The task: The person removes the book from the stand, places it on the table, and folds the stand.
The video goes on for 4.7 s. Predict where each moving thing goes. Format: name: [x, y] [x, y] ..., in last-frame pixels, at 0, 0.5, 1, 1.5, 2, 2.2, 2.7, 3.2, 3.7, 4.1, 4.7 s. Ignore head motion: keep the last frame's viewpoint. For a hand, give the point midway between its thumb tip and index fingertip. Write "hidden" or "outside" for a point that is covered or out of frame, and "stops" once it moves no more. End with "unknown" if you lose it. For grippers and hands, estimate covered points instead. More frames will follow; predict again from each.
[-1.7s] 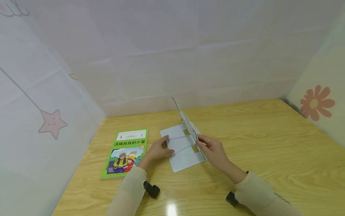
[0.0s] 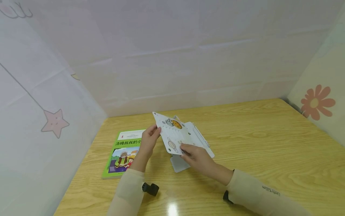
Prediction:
white folding book stand: [182, 138] [180, 140] [180, 140] [180, 141] [180, 143] stops
left hand: [163, 126] [160, 131] [158, 133] [158, 136] [157, 140] [157, 141] [158, 144] stops
right hand: [184, 153] [180, 157] [179, 159] [178, 162] [177, 165] [178, 166] [178, 167] [179, 168] [179, 168] [182, 158] [205, 141]

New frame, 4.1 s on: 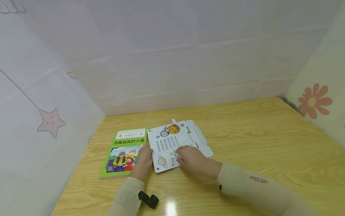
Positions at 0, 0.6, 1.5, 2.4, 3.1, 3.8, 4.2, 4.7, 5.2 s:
right hand: [180, 157] [204, 140] [210, 141] [206, 145] [204, 146] [204, 148] [204, 148] [204, 150] [204, 152]

